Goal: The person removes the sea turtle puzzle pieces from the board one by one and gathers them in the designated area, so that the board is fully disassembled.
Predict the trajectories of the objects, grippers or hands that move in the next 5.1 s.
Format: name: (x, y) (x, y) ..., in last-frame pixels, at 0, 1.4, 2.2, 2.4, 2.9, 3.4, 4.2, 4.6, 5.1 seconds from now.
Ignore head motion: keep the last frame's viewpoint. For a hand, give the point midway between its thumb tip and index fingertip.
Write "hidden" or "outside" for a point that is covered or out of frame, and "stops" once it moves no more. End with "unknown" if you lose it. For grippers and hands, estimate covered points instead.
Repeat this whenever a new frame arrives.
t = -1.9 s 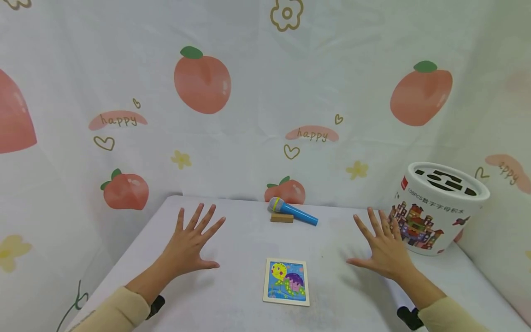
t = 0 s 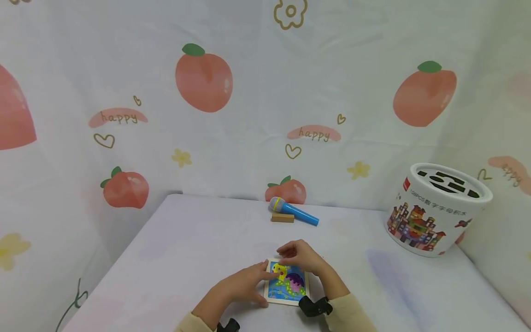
blue and yellow turtle-head corner puzzle piece: (276, 268) (277, 269) (278, 268) (278, 267) (278, 266) (295, 262) (319, 261) stops
right hand: (275, 259) (271, 267) (272, 264) (271, 263) (274, 262) (293, 257) (318, 258) stops

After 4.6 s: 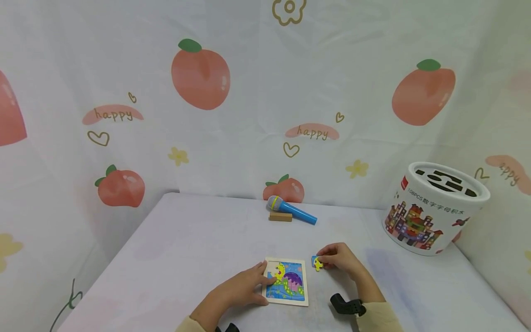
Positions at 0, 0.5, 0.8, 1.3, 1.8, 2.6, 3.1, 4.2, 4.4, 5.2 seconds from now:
right hand: (317, 260) (317, 259) (317, 260) (317, 261) (317, 256) (280, 266) (280, 267) (282, 265) stops

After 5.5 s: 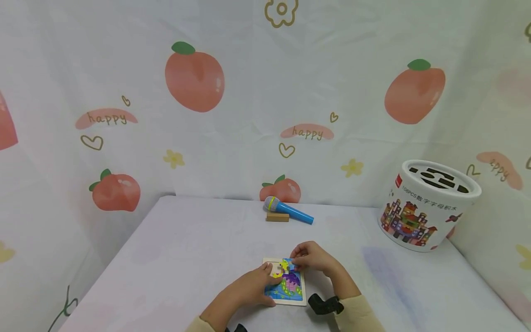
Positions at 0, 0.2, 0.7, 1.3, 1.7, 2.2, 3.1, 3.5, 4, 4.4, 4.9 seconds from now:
blue and yellow turtle-face edge puzzle piece: (287, 264) (295, 262) (316, 261) (329, 261) stops
right hand: (288, 262) (296, 260) (318, 259) (332, 259) (332, 259) (331, 262) (327, 259) (301, 263) (288, 271) stops

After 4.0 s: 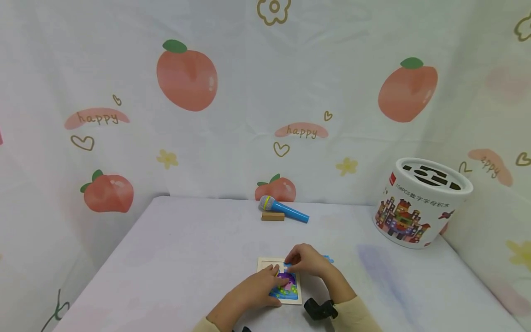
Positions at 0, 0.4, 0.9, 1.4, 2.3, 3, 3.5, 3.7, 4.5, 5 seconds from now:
blue corner puzzle piece with purple tab: (289, 267) (289, 268) (288, 268) (289, 264) (309, 261) (332, 258) (339, 260) stops
right hand: (283, 270) (284, 269) (283, 269) (284, 265) (306, 259) (330, 257) (339, 257) stops

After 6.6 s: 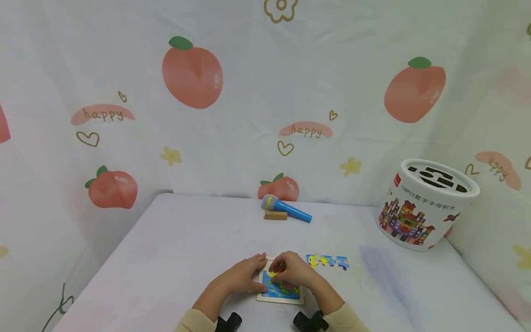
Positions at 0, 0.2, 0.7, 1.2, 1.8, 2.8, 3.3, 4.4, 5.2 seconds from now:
blue water edge puzzle piece with yellow patch: (269, 278) (269, 278) (269, 277) (269, 276) (278, 276) (305, 275) (314, 276) stops
right hand: (268, 279) (269, 280) (269, 279) (268, 275) (277, 274) (304, 273) (313, 273) (315, 281) (310, 270)

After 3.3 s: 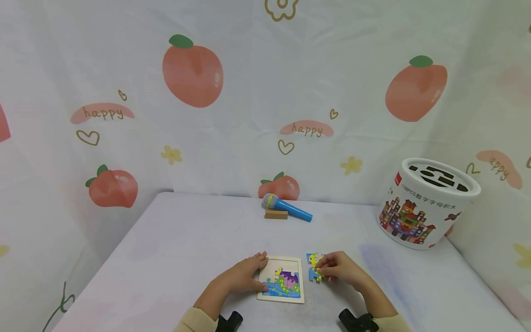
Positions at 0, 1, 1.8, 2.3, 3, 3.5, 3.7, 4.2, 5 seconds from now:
purple, green and yellow turtle-body puzzle piece: (281, 278) (281, 278) (281, 278) (281, 278) (281, 275) (280, 274) (280, 273) (290, 272) (316, 274)
right hand: (314, 273) (316, 280) (311, 269) (280, 272) (277, 275) (277, 272) (276, 271) (287, 269) (313, 268)

